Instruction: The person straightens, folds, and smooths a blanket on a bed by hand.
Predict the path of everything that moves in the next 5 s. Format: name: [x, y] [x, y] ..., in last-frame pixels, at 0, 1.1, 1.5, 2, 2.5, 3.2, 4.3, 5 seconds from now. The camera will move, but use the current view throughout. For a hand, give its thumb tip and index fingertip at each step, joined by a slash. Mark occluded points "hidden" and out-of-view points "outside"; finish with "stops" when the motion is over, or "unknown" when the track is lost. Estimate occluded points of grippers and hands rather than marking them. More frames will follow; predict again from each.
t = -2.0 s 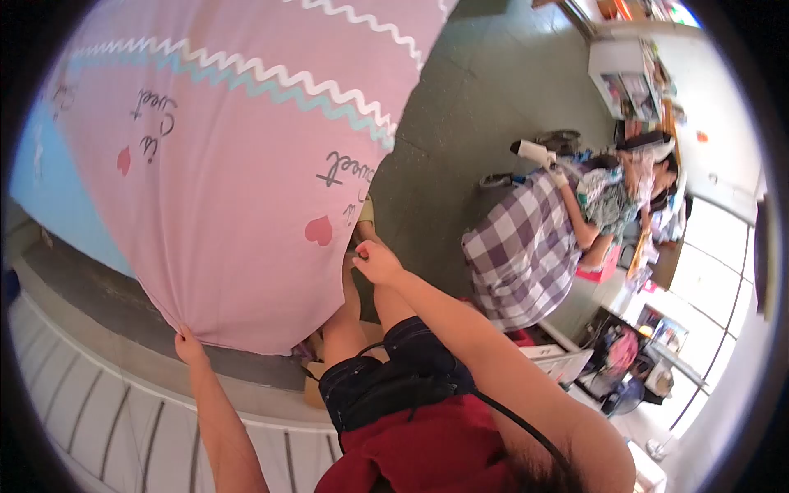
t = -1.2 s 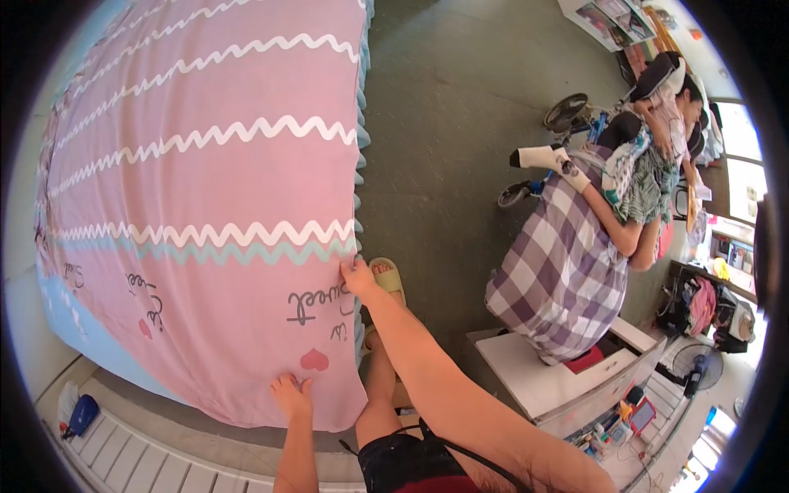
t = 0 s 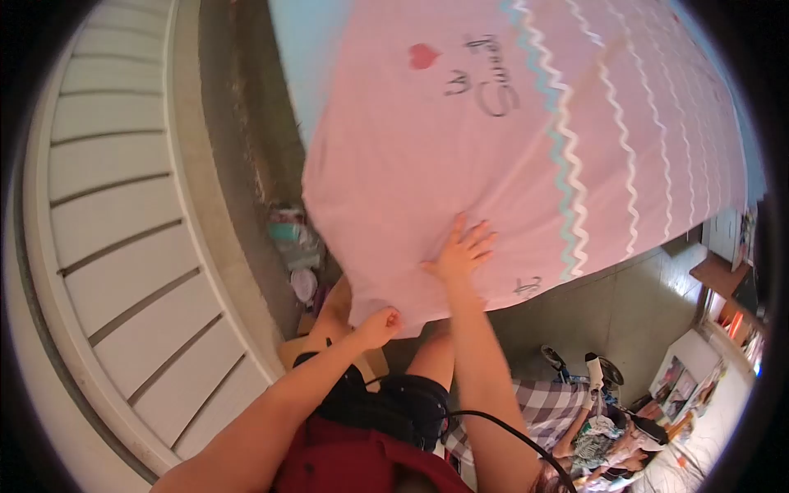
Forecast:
pink blanket with wavy stripes and hearts: [530, 142] outside [542, 10] [467, 6] [460, 52] [512, 139] [502, 160] [471, 94]
left hand: [400, 322]/[396, 313] [279, 126]/[284, 126] [331, 43]/[334, 51] outside outside [337, 176]/[390, 163] [366, 242]/[430, 235] [307, 147]/[347, 95]
right hand: [426, 259]/[468, 212] [307, 106]/[319, 90] [353, 95]/[359, 95] [274, 97]/[277, 87] [283, 114]/[287, 113] [387, 347]/[383, 346] [381, 353]/[381, 355] [381, 322]/[385, 347]

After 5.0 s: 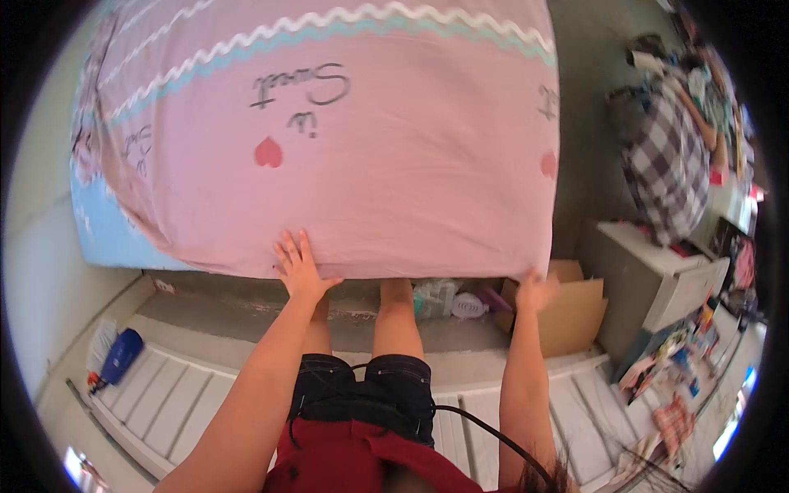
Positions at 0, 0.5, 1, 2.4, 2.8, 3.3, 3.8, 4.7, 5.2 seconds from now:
pink blanket with wavy stripes and hearts: [327, 105] [225, 126] [143, 129] [76, 168] [88, 178] [144, 171] [173, 160] [180, 156] [137, 158]
left hand: [340, 279]/[299, 229] [249, 286]/[226, 252] [146, 256]/[150, 253] [93, 219]/[101, 210] [88, 243]/[94, 236] [109, 264]/[114, 270] [116, 259]/[117, 269] [150, 204]/[133, 189] [129, 226]/[118, 208]
right hand: [530, 265]/[555, 271] [255, 219]/[250, 184] [177, 236]/[174, 198] [92, 243]/[91, 236] [103, 254]/[101, 242] [186, 260]/[195, 263] [198, 268]/[209, 274] [283, 298]/[306, 309] [166, 204]/[168, 186]

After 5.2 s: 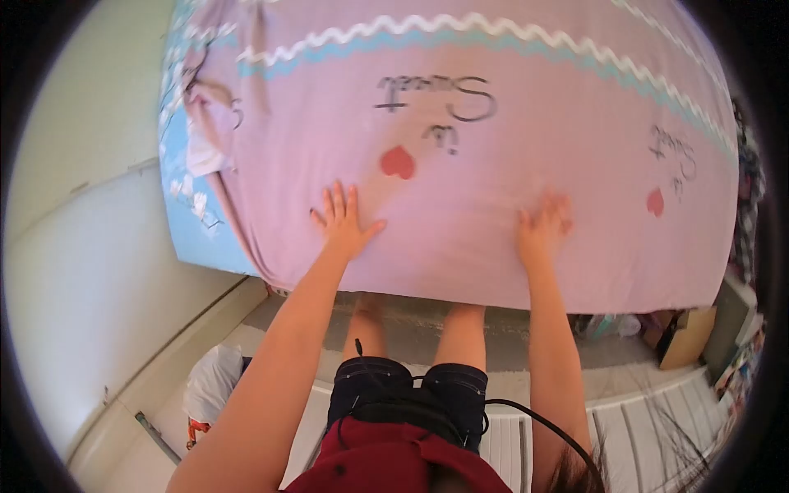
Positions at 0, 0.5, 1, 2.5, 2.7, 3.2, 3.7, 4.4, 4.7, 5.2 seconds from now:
pink blanket with wavy stripes and hearts: [456, 117] [309, 95] [264, 116] [118, 257] [131, 249] [144, 229] [173, 201] [259, 139] [243, 144] [220, 148]
left hand: [380, 226]/[346, 189] [267, 248]/[258, 238] [202, 210]/[211, 209] [167, 278]/[167, 285] [188, 280]/[188, 285] [181, 265]/[192, 268] [176, 265]/[185, 263] [213, 278]/[217, 279] [194, 266]/[183, 273] [192, 226]/[173, 210]
right hand: [524, 211]/[552, 189] [325, 230]/[335, 182] [300, 229]/[316, 175] [91, 239]/[91, 234] [116, 258]/[117, 253] [161, 272]/[156, 268] [219, 271]/[219, 255] [291, 307]/[292, 305] [304, 310]/[307, 307] [253, 230]/[251, 184]

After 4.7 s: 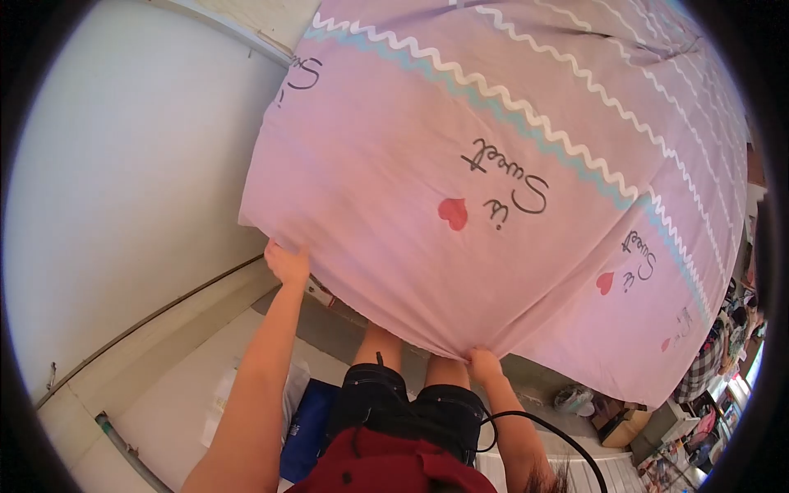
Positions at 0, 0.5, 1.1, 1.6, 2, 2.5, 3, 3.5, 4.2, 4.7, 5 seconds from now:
pink blanket with wavy stripes and hearts: [505, 166] [494, 153] [588, 180] [637, 223] [608, 234] [602, 257] [623, 288] [644, 314] [639, 282] [652, 305] [663, 314]
left hand: [302, 242]/[270, 241] [329, 187]/[302, 145] [476, 281]/[484, 224] [512, 310]/[528, 253] [539, 331]/[555, 285] [534, 351]/[562, 311] [561, 375]/[585, 341] [578, 376]/[597, 351] [578, 367]/[601, 344] [607, 375]/[632, 348] [611, 383]/[635, 347]
right hand: [470, 358]/[469, 355] [481, 268]/[513, 224] [585, 309]/[598, 317] [583, 332]/[585, 335] [601, 345]/[602, 349] [589, 361]/[602, 367] [595, 372]/[597, 376] [610, 391]/[607, 395] [630, 382]/[632, 387] [633, 378]/[631, 380] [641, 377]/[644, 381]

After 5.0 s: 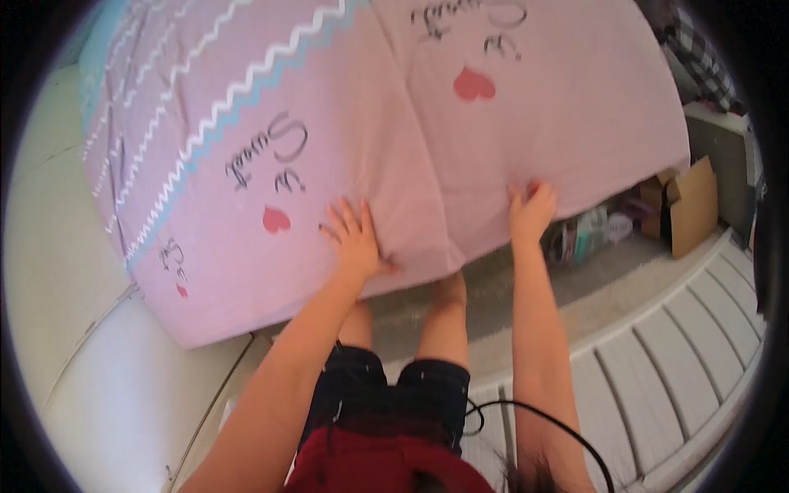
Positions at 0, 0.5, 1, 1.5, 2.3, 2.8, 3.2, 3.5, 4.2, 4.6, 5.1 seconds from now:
pink blanket with wavy stripes and hearts: [327, 117] [358, 73] [357, 88] [354, 33] [486, 59] [474, 92] [435, 109] [433, 94] [533, 26] outside outside
left hand: [398, 268]/[358, 200] [452, 263]/[399, 203] [439, 248]/[406, 212] [453, 285]/[432, 239] [544, 214]/[540, 191] [515, 257]/[506, 263] [447, 252]/[462, 247] [460, 260]/[458, 268] [592, 174]/[559, 152] [682, 142]/[664, 97] [673, 151]/[651, 110]
right hand: [512, 184]/[533, 182] [537, 183]/[553, 191] [562, 182]/[568, 187] [609, 179]/[616, 184] [681, 179]/[678, 187] [684, 162]/[672, 162] [665, 169]/[657, 165] [688, 163]/[673, 156] [698, 168]/[682, 165] [706, 149]/[703, 160] [699, 152]/[699, 146]

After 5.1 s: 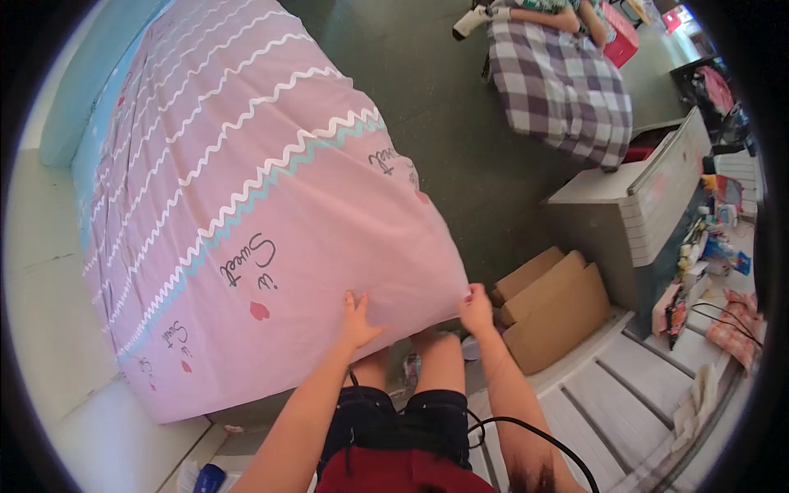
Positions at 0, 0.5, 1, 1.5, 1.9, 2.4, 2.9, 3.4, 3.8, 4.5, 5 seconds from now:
pink blanket with wavy stripes and hearts: [253, 203] [234, 182] [181, 163] [181, 163] [181, 163] [171, 140] [198, 117] [254, 117] [261, 119] [251, 136] [253, 165]
left hand: [385, 324]/[361, 291] [418, 275]/[402, 271] [426, 297]/[414, 298] [409, 291]/[406, 296] [445, 170]/[437, 183] [397, 150]/[402, 160] [339, 79]/[346, 87] [347, 96]/[356, 94] [339, 102]/[341, 98] [380, 89]/[392, 94] [447, 242]/[458, 253]
right hand: [463, 296]/[471, 285] [506, 261]/[508, 252] [550, 191]/[552, 183] [483, 134]/[479, 129] [494, 38]/[494, 37] outside [322, 5]/[300, 13] [297, 42]/[291, 52] [294, 46]/[290, 47] [318, 31]/[314, 37] [311, 127]/[278, 159]

